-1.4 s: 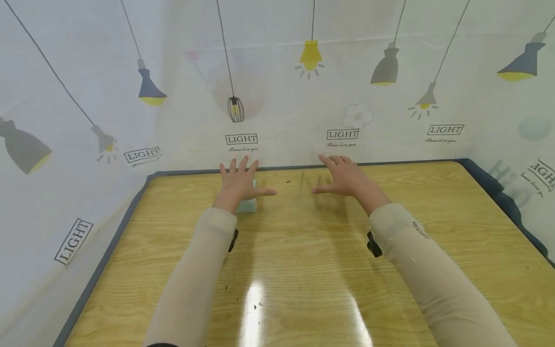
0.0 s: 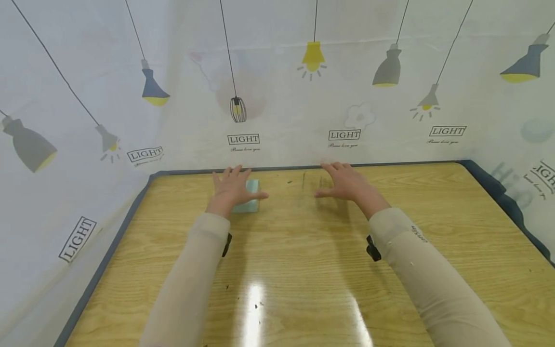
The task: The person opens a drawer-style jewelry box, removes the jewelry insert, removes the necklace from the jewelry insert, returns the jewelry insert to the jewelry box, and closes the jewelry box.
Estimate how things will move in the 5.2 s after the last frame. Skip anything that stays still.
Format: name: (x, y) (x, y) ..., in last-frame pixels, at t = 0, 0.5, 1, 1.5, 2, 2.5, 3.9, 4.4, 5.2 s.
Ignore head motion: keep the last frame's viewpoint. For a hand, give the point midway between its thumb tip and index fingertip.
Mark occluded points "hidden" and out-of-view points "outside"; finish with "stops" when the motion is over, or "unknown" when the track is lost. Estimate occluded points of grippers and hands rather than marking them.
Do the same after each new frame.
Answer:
light blue drawer-style jewelry box: (245, 197) (245, 197) (245, 197) (245, 197) (246, 195) (247, 196) (269, 196) (277, 198) (284, 201)
left hand: (260, 181) (255, 183) (253, 184) (251, 185) (250, 187) (252, 187) (274, 189) (281, 192) (288, 194)
right hand: (318, 179) (318, 182) (318, 184) (319, 187) (318, 188) (318, 189) (309, 194) (306, 194) (302, 196)

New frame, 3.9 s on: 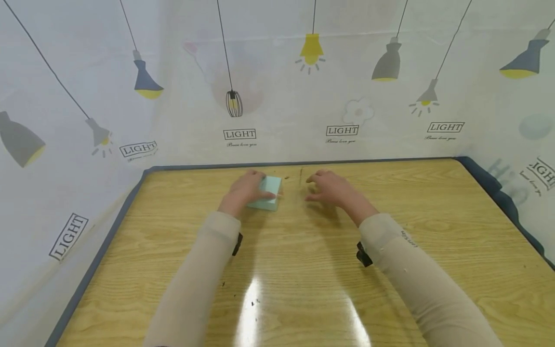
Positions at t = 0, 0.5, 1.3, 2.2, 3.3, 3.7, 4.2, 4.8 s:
light blue drawer-style jewelry box: (266, 192) (274, 194) (281, 197) stops
left hand: (271, 185) (278, 188) (285, 190) (288, 191) (290, 196) stops
right hand: (306, 190) (303, 190) (299, 192) (299, 195) (295, 202) stops

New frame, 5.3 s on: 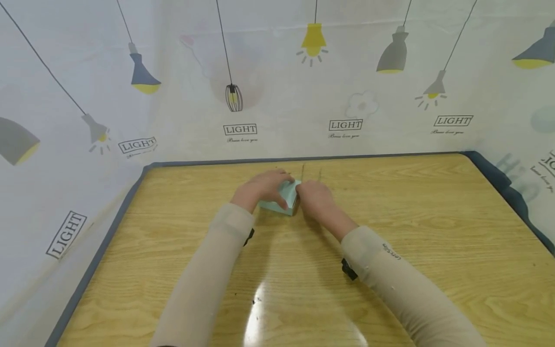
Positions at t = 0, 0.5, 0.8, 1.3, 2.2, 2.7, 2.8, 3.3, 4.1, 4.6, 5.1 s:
right hand: (299, 195) (300, 196) (302, 196) (302, 196) (304, 197) (305, 198) (305, 198) (306, 198) (310, 199) stops

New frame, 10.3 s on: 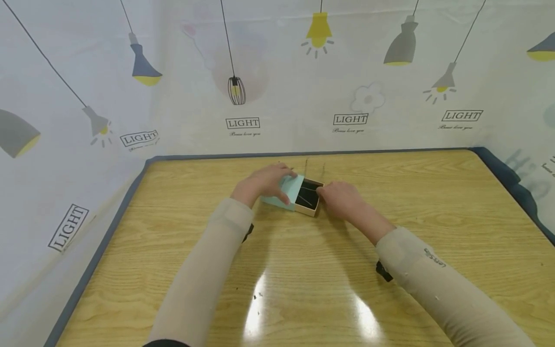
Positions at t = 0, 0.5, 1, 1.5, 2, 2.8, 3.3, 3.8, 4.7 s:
right hand: (322, 198) (325, 199) (331, 201) (332, 202) (330, 201) (324, 192) (316, 192) (309, 193) (308, 196)

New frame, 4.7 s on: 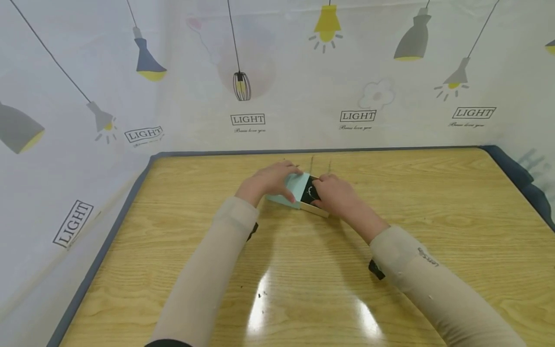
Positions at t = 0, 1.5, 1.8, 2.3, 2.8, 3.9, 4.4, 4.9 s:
black foam jewelry insert: (312, 192) (312, 191) (312, 191) (314, 192) (316, 192) (321, 187) (323, 177) (324, 173)
left hand: (299, 186) (299, 186) (299, 186) (299, 186) (299, 186) (299, 186) (299, 187) (301, 169)
right hand: (313, 194) (313, 191) (312, 191) (312, 188) (317, 182) (326, 173) (328, 162) (328, 155)

